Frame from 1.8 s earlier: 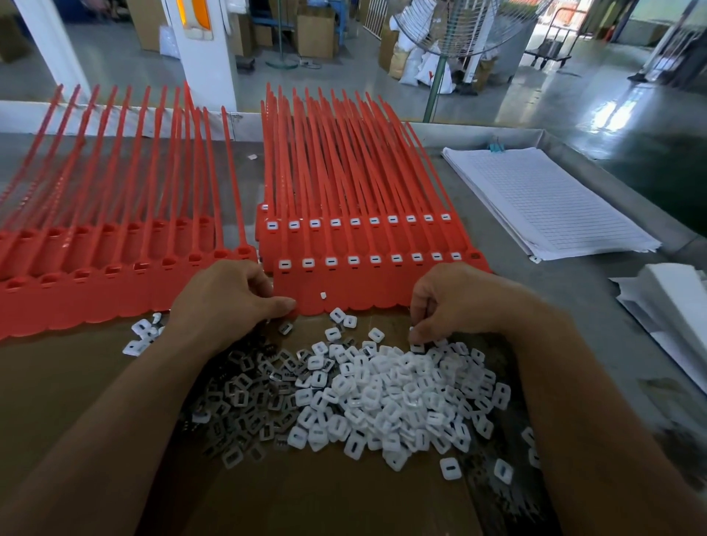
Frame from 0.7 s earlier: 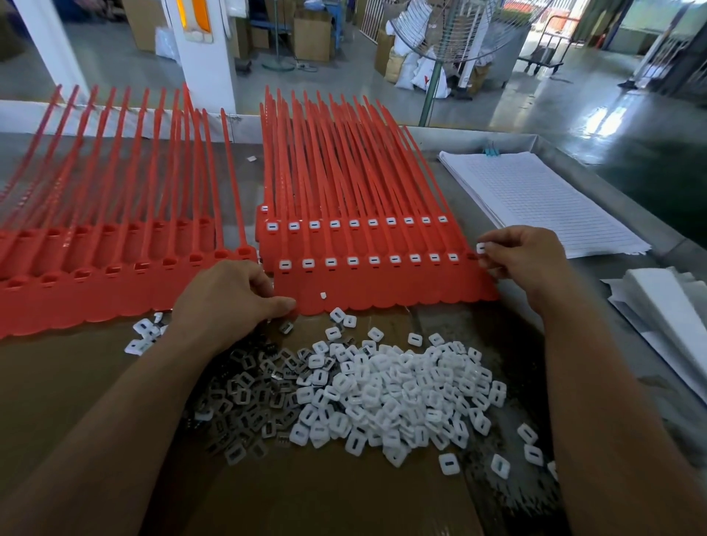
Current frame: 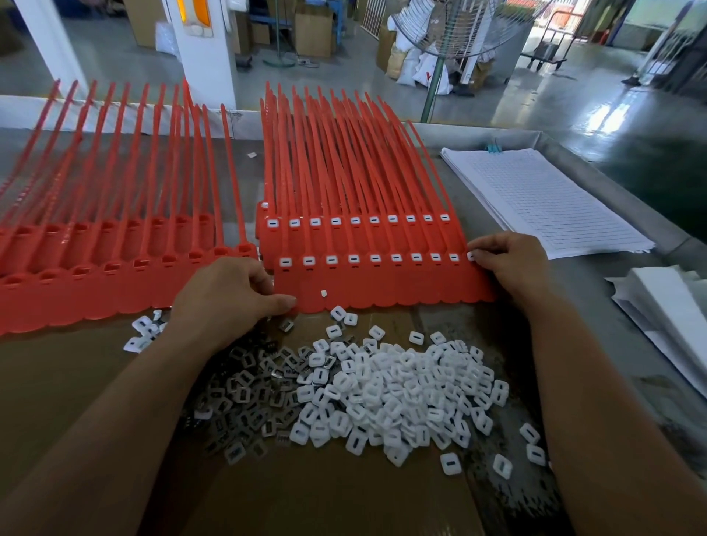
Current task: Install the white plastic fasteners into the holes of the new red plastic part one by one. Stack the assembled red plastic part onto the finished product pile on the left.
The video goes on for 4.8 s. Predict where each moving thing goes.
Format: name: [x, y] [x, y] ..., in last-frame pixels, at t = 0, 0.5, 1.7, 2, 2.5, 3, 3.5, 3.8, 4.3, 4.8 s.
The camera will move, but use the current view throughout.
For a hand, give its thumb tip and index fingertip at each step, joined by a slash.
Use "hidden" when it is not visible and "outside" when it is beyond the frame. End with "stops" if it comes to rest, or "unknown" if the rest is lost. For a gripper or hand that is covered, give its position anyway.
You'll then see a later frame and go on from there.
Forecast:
red plastic seal strip: [370, 272] [372, 270] [371, 271] [374, 273] [379, 246] [362, 234] stops
white plastic fastener: [471, 255] [470, 254] [473, 256] [476, 258] [488, 229] [459, 213] [448, 223] stops
left hand: [299, 299]/[274, 296] [300, 297]/[275, 294] [298, 297]/[272, 296] [296, 298]/[274, 297] [276, 284]/[268, 271] [262, 263]/[267, 253] [260, 265]/[266, 253] [260, 281]/[265, 273] [237, 279]/[257, 284] [77, 286]/[10, 293]
right hand: [467, 253]/[464, 241] [467, 253]/[466, 244] [473, 247]/[479, 244] [476, 287]/[475, 276] [480, 264]/[485, 250] [459, 242]/[463, 229] [455, 225]/[450, 217] [386, 279]/[383, 278] [393, 276]/[387, 272] [395, 276]/[386, 272]

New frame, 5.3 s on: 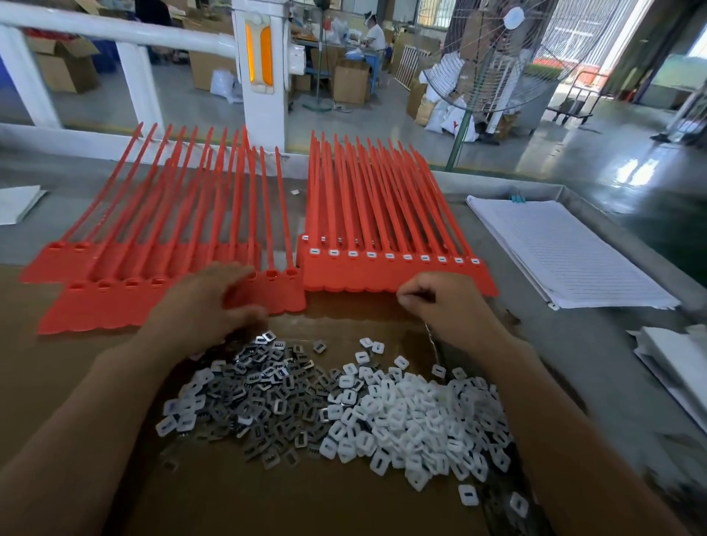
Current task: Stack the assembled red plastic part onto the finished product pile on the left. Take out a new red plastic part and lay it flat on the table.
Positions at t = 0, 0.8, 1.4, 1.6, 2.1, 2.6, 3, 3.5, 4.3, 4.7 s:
red plastic seal strip: [169, 288] [142, 280] [385, 250] [400, 278] [393, 293] [397, 305] [392, 312] [397, 309] [397, 312] [397, 323]
white plastic fastener: hidden hidden hidden hidden hidden hidden hidden hidden [441, 321] [343, 291]
left hand: [264, 306]/[250, 260] [251, 250]/[235, 240] [259, 255]/[268, 238] [294, 280]/[308, 269] [302, 265]/[298, 259] [360, 334]/[365, 292] [331, 326]/[347, 315] [315, 336]/[349, 305] [324, 339]/[352, 313] [326, 344]/[354, 317]
right hand: [397, 297]/[391, 296] [279, 234]/[264, 217] [474, 270]/[473, 248] [486, 289]/[484, 277] [477, 312]/[483, 292] [486, 312]/[490, 305] [485, 324]/[490, 320] [397, 340]/[398, 346] [432, 321]/[440, 317] [337, 290]/[330, 283]

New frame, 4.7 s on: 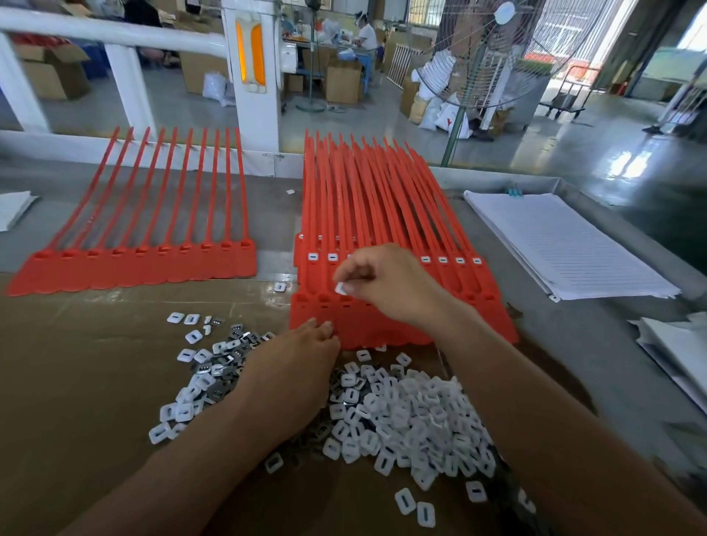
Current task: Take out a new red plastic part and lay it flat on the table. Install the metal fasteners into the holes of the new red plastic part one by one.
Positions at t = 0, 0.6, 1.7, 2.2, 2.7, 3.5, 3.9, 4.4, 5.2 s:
red plastic seal strip: [398, 319] [406, 306] [412, 306] [406, 307] [433, 305] [405, 307] stops
white plastic fastener: [341, 288] [304, 297] hidden hidden hidden hidden hidden hidden hidden
small metal fastener: hidden hidden hidden [261, 333] [316, 268] [302, 297] [302, 298] hidden hidden
left hand: [326, 342]/[354, 314] [334, 343]/[354, 331] [331, 350]/[338, 322] [317, 372]/[323, 357] [332, 353]/[349, 309] [333, 354]/[349, 319] [330, 354]/[349, 313] [330, 351]/[341, 320] [332, 349]/[344, 314]
right hand: [336, 287]/[329, 280] [302, 287]/[296, 288] [268, 320]/[262, 317] [261, 328]/[257, 320] [321, 275]/[312, 274] [302, 287]/[302, 292] [309, 297]/[301, 297] [286, 294]/[272, 291] [268, 279]/[275, 286]

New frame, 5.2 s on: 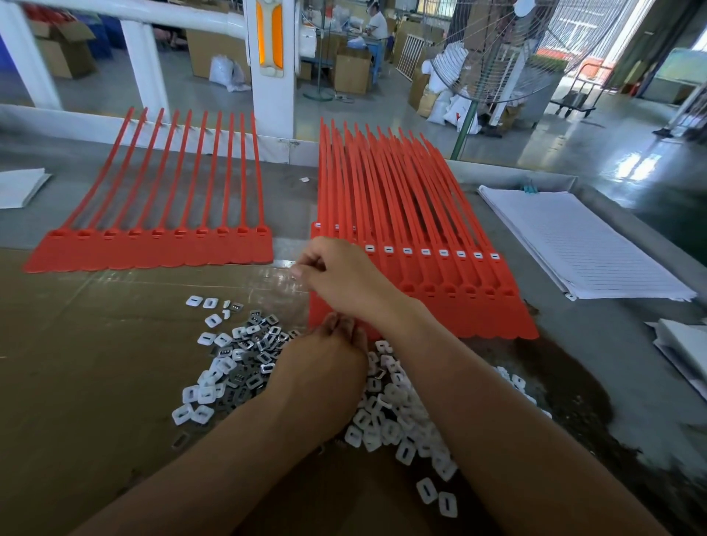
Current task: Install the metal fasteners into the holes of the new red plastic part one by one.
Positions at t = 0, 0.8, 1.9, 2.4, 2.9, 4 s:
red plastic seal strip: [429, 301] [394, 315] [393, 314] [407, 309] [422, 303] [394, 317]
small metal fastener: [294, 269] [354, 280] [343, 287] hidden hidden [344, 290]
small metal fastener: hidden hidden hidden [265, 315] [273, 293] [364, 289]
right hand: [289, 267]/[295, 274] [354, 279]/[352, 279] [345, 289]/[335, 281] [271, 317]/[258, 306] [272, 285]/[277, 289] [365, 282]/[356, 285]

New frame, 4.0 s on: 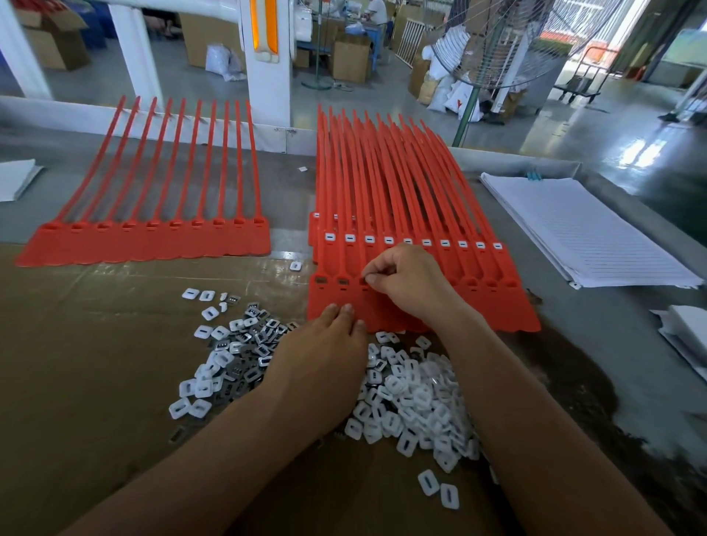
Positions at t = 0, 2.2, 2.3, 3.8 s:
red plastic seal strip: [394, 308] hidden [422, 293] [397, 304]
small metal fastener: hidden hidden [271, 282] [384, 282]
right hand: [365, 273]/[356, 276] [264, 290]/[253, 289] [276, 278]/[269, 281] [381, 279]/[379, 277]

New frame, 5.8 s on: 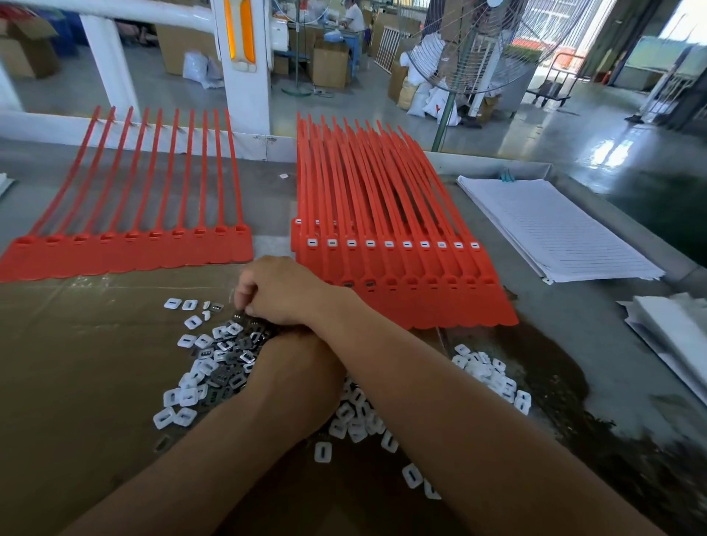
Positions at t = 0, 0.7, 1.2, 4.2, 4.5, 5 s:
red plastic seal strip: hidden hidden [410, 294] [438, 296] [399, 297] [397, 298]
small metal fastener: hidden [233, 309] [268, 284] hidden [389, 284] [389, 284]
small metal fastener: hidden hidden hidden [298, 277] [418, 268] [408, 284]
right hand: [250, 294]/[239, 300] [242, 306]/[230, 301] [277, 280]/[264, 282] [295, 276]/[295, 274] [417, 267]/[412, 265] [406, 281]/[399, 284]

